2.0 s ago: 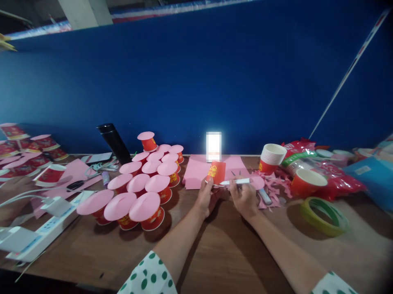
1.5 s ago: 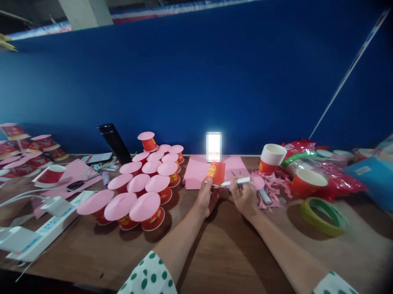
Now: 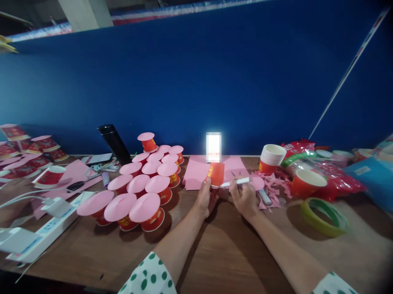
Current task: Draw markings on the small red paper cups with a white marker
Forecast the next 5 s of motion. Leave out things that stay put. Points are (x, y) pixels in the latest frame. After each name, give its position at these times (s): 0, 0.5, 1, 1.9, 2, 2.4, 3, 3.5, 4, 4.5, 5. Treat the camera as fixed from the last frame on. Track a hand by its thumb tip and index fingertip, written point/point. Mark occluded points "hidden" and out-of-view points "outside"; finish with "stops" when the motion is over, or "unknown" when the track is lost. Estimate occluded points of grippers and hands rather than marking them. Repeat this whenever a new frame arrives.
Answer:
white marker pen: (235, 182) (234, 182) (237, 181) (237, 181) (237, 181) (234, 182) (243, 179) (238, 181) (236, 181) stops
left hand: (209, 177)/(215, 177) (212, 178)/(217, 176) (212, 178)/(217, 177) (213, 178)/(217, 176) (212, 178)/(217, 176) (211, 177)/(216, 176) (210, 177)/(218, 176) (201, 175)/(219, 175) stops
right hand: (232, 181)/(230, 185) (232, 180)/(231, 184) (234, 179)/(233, 183) (235, 180)/(233, 182) (235, 180)/(233, 182) (232, 181)/(231, 185) (240, 176)/(237, 181) (233, 177)/(231, 170) (230, 180)/(230, 171) (232, 180)/(229, 173) (231, 180)/(227, 174)

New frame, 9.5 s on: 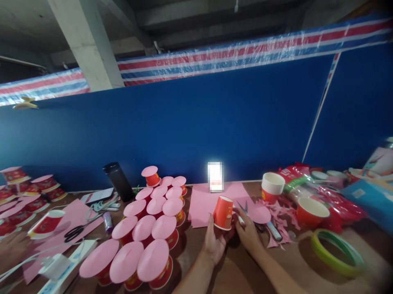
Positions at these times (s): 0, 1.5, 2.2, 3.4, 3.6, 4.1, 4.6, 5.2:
red paper cup with gold print: (223, 213) (219, 209) (218, 206) (220, 211) (218, 212) (206, 210) (206, 210) (216, 213)
white marker pen: (240, 219) (237, 215) (239, 214) (236, 215) (234, 215) (232, 225) (232, 219) (241, 214)
left hand: (212, 214)/(226, 212) (216, 215)/(220, 210) (209, 213)/(214, 207) (221, 220)/(215, 206) (220, 219)/(216, 208) (209, 217)/(202, 207) (209, 214)/(202, 207) (221, 219)/(212, 208)
right hand: (235, 215)/(230, 208) (228, 223)/(229, 207) (231, 219)/(231, 207) (235, 221)/(227, 208) (234, 222)/(226, 210) (231, 226)/(222, 215) (233, 224)/(225, 213) (237, 216)/(234, 204)

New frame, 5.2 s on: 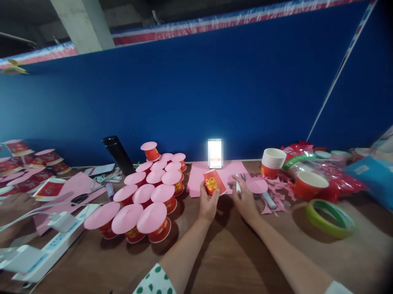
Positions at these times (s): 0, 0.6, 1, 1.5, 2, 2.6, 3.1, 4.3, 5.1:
white marker pen: (238, 185) (236, 187) (236, 187) (233, 187) (234, 187) (232, 188) (231, 187) (231, 180) (232, 184)
left hand: (218, 188)/(209, 179) (214, 185)/(212, 180) (208, 184)/(208, 181) (208, 184)/(208, 181) (207, 184)/(208, 180) (217, 186)/(209, 180) stops
right hand: (234, 187)/(232, 176) (232, 188)/(227, 180) (231, 189)/(227, 180) (229, 190)/(225, 180) (231, 189)/(227, 180) (228, 192)/(224, 182) (224, 193)/(225, 181) (232, 190)/(224, 185) (231, 188)/(224, 182)

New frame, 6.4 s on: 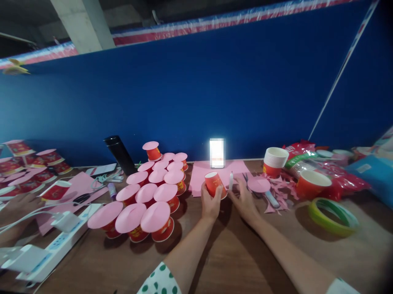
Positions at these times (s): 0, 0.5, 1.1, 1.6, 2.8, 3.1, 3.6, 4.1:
right hand: (228, 189)/(231, 179) (228, 188)/(229, 187) (228, 189)/(229, 188) (228, 189)/(229, 188) (228, 190)/(229, 188) (229, 190)/(229, 187) (230, 188)/(230, 184) (236, 185)/(237, 174)

